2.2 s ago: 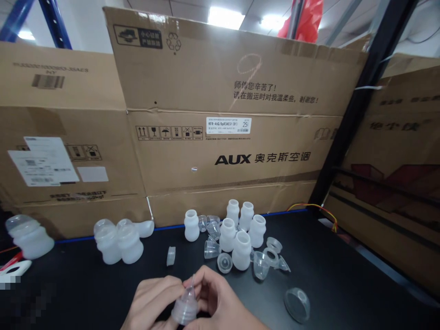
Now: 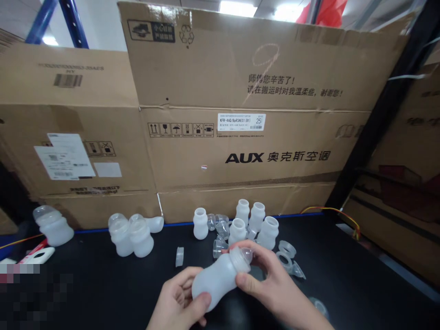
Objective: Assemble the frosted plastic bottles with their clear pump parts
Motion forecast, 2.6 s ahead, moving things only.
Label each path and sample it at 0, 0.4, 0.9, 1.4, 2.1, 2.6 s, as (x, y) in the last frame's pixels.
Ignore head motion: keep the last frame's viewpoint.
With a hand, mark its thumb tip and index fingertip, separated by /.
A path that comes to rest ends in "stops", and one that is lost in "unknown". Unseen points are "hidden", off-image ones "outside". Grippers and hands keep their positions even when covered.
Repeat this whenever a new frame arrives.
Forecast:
clear nipple top with screw collar: (241, 258) (230, 252) (232, 274) (249, 277) (239, 253) (205, 273)
frosted plastic bottle: (214, 281) (204, 267) (202, 276) (218, 287) (240, 281) (205, 286)
clear plastic collar ring: (180, 257) (180, 257) (180, 257) (180, 257) (175, 259) (180, 266)
left hand: (212, 289)/(212, 283) (195, 263)/(204, 264) (193, 259)/(195, 284) (214, 309)/(211, 281) (182, 256)/(183, 253) (177, 252)/(180, 241)
right hand: (234, 279)/(231, 257) (236, 267)/(246, 260) (231, 286)/(238, 282) (241, 271)/(242, 273) (237, 255)/(241, 236) (224, 277)/(216, 251)

